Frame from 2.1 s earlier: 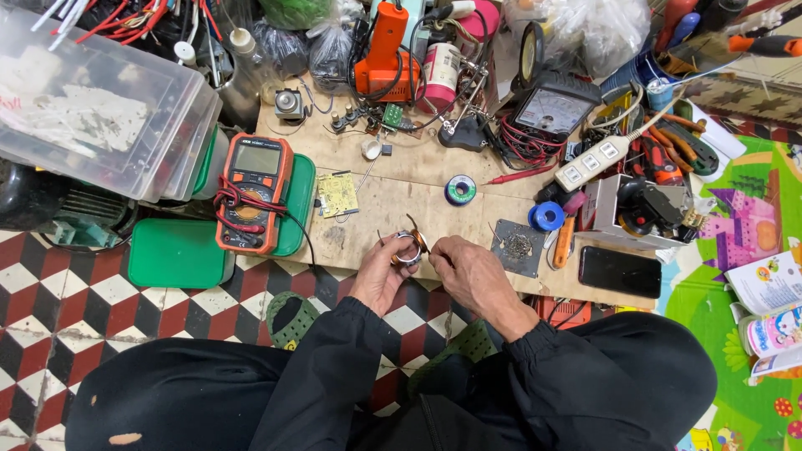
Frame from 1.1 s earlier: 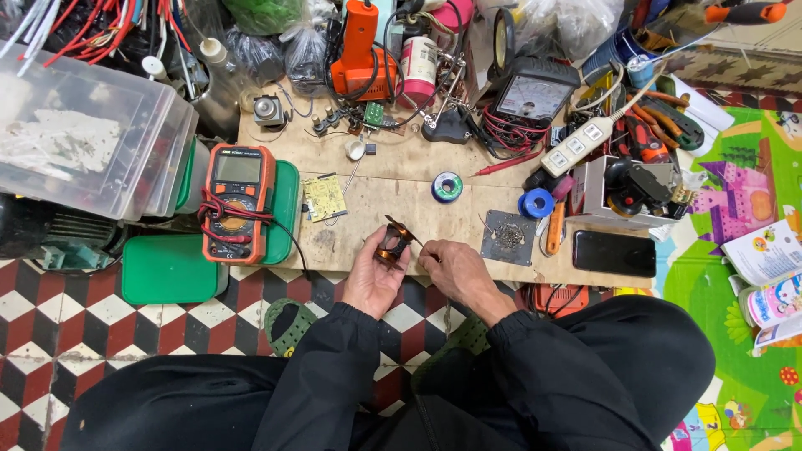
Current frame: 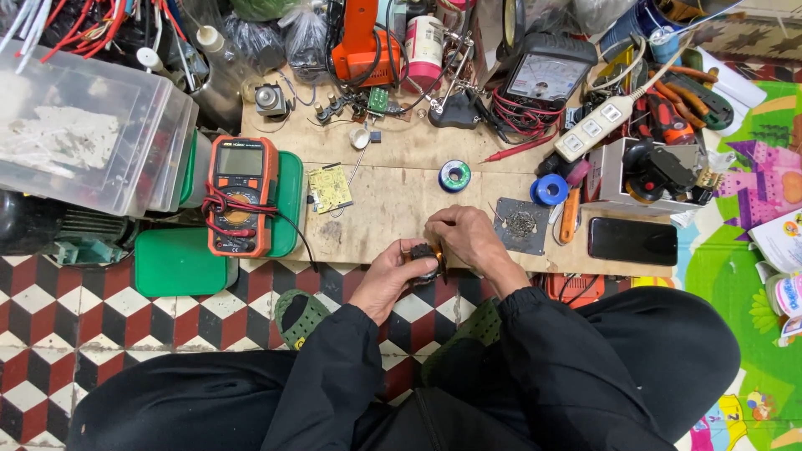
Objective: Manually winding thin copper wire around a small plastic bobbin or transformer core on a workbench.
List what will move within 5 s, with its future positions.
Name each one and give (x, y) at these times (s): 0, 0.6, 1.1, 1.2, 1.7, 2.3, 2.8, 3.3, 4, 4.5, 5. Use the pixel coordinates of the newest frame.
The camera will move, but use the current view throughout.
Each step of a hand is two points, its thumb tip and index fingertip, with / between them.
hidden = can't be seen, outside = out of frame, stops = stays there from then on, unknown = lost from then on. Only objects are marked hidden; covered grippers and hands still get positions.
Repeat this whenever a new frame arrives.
small black core with copper coils: (424, 261) (417, 250) (409, 243) (408, 242) (408, 247) (405, 255) (396, 252) (396, 252) (419, 266) (426, 263) (415, 247)
left hand: (438, 262)/(429, 244) (435, 260)/(418, 227) (420, 250)/(405, 236) (420, 249)/(402, 240) (426, 255)/(407, 250) (401, 236)/(408, 243) (384, 233)/(392, 252) (380, 231)/(391, 251) (422, 248)/(422, 249) (443, 273)/(429, 246) (422, 255)/(413, 219)
right hand: (436, 228)/(427, 226) (435, 222)/(428, 220) (432, 238)/(428, 239) (435, 244)/(433, 247) (437, 251)/(433, 253) (432, 251)/(427, 251) (433, 250)/(426, 249) (431, 251)/(424, 248) (434, 229)/(424, 230) (437, 222)/(425, 221) (443, 240)/(437, 248)

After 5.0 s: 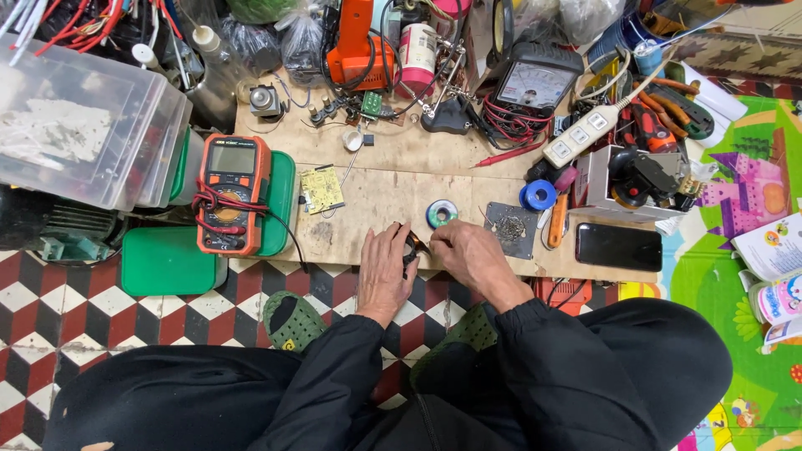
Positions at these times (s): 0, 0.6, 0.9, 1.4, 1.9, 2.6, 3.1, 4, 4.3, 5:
small black core with copper coils: (410, 248) (403, 250) (401, 251) (386, 250) (385, 253) (384, 248) (407, 264) (412, 272) stops
left hand: (417, 256)/(409, 220) (415, 258)/(378, 222) (401, 254)/(375, 240) (377, 251)/(363, 245) (381, 246)/(382, 246) (378, 233)/(381, 242) (413, 255)/(409, 253) (413, 286)/(415, 257) stops
right hand: (438, 242)/(432, 250) (436, 267)/(439, 276) (438, 270)/(438, 278) (423, 274)/(422, 279) (423, 267)/(418, 267) (423, 267)/(420, 266) (427, 240)/(422, 234) (432, 242)/(423, 239) (434, 240)/(429, 244) (431, 241)/(429, 248)

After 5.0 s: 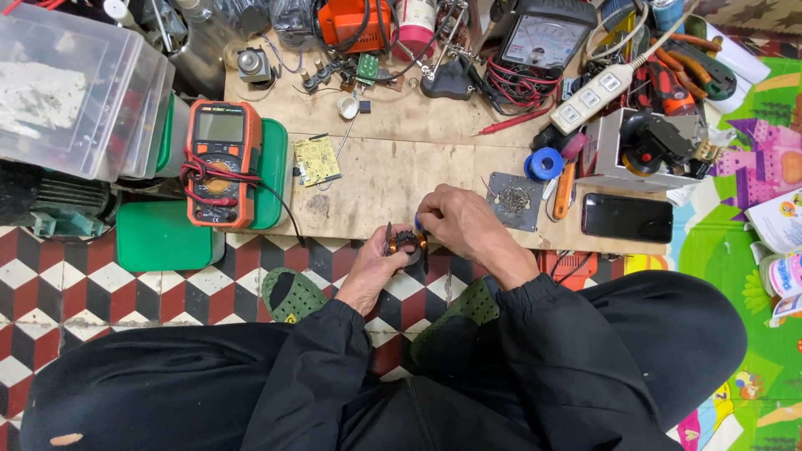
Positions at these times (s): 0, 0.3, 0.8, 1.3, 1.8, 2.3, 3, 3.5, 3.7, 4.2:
small black core with copper coils: (406, 246) (403, 242) (398, 235) stops
left hand: (409, 262)/(411, 229) (406, 261)/(408, 230) (404, 252)/(402, 218) (405, 250)/(398, 213) (410, 250)/(401, 224) (407, 246)/(398, 228) (403, 248)/(398, 232) (400, 240)/(391, 226) (396, 235)/(388, 225) (398, 231)/(391, 225)
right hand: (425, 216)/(423, 223) (424, 223)/(426, 231) (425, 233)/(431, 242) (428, 241)/(429, 249) (439, 218)/(434, 224) (433, 219)/(431, 225) (429, 225)/(426, 230) (427, 236)/(429, 244) (429, 237)/(429, 245) (422, 241)/(426, 248)

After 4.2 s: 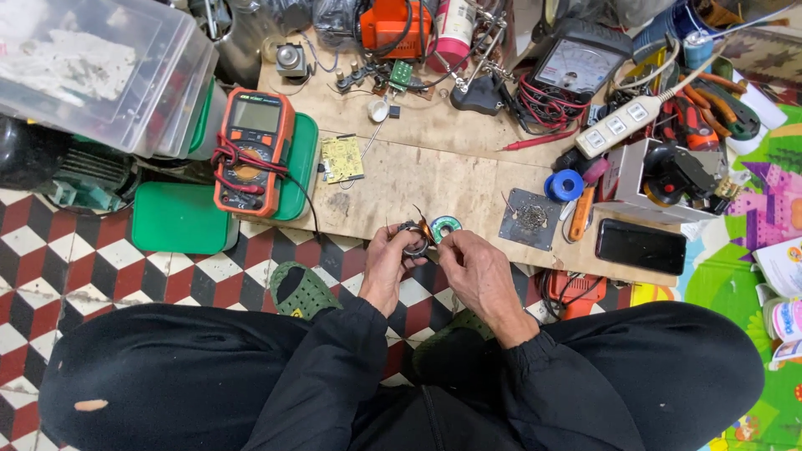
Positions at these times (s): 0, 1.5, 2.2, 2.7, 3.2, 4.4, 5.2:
small black core with copper coils: (414, 239) (411, 240) (429, 256) (431, 256) (428, 254) (414, 236) (411, 229)
left hand: (417, 235)/(410, 230) (405, 215)/(411, 225) (430, 238)/(433, 238) (438, 245)/(439, 235) (439, 251)/(437, 237) (426, 229)/(417, 216) (419, 221)/(409, 209)
right hand: (441, 248)/(444, 255) (443, 248)/(434, 250) (446, 218)/(437, 216) (451, 213)/(442, 210) (451, 216)/(446, 217) (443, 240)/(440, 242) (444, 243)/(440, 244)

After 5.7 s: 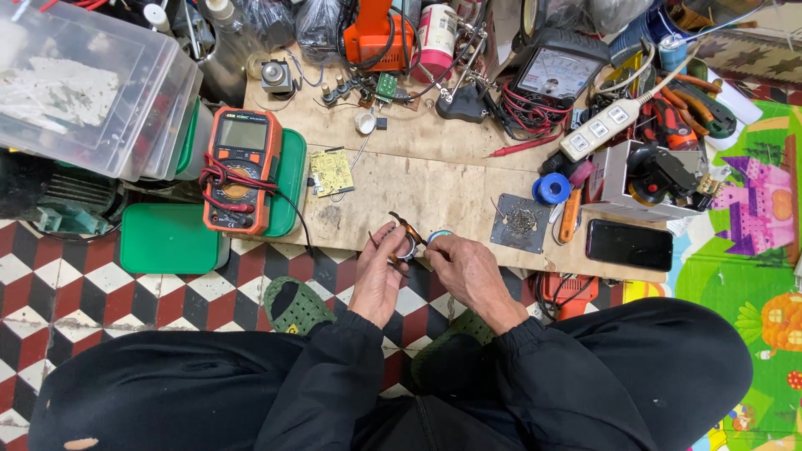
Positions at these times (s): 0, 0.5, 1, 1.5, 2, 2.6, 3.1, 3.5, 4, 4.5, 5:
small black core with copper coils: (400, 243) (385, 242) (397, 248) (410, 265) (399, 247) (403, 228) (414, 222) (438, 202) (438, 216) (442, 258) (419, 242)
blue wire spool with green label: (440, 238) (440, 238) (440, 238) (440, 238) (440, 238) (450, 185) (472, 158) stops
left hand: (402, 231)/(394, 226) (398, 225)/(379, 224) (398, 221)/(393, 235) (419, 228)/(413, 244) (397, 217)/(403, 218) (405, 194)/(409, 207) (421, 189)/(421, 201) (434, 166)/(440, 176) (440, 181)/(438, 196) (460, 248)/(451, 250) (422, 224)/(428, 227)
right hand: (430, 252)/(429, 258) (427, 261)/(423, 264) (428, 250)/(419, 250) (425, 237)/(416, 231) (454, 229)/(457, 210) (453, 201)/(445, 167) (498, 171)/(501, 177) (474, 155)/(482, 185) (445, 159)/(450, 193) (454, 185)/(443, 200) (476, 170)/(456, 211)

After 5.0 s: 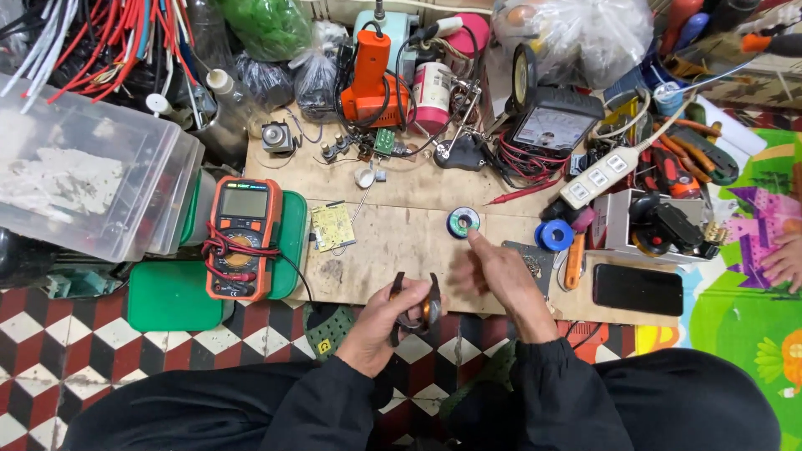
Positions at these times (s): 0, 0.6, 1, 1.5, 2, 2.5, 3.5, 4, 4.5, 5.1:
small black core with copper coils: (417, 307) (407, 305) (415, 315) (427, 318) (425, 310) (425, 305) (418, 299) (411, 296) (419, 291) (407, 284)
left hand: (419, 289)/(427, 290) (408, 272)/(412, 281) (424, 288)/(424, 292) (438, 328)/(440, 299) (432, 319)/(433, 287) (431, 317)/(432, 288) (424, 307)/(422, 280) (421, 296)/(414, 273) (421, 283)/(415, 271) (409, 272)/(403, 273)
right hand: (474, 230)/(457, 269) (446, 289)/(444, 306) (451, 276)/(453, 290) (451, 275)/(451, 286) (452, 276)/(456, 287) (454, 274)/(456, 286) (451, 284)/(456, 296) (442, 297)/(448, 317) (442, 305)/(452, 317) (439, 307)/(444, 319)

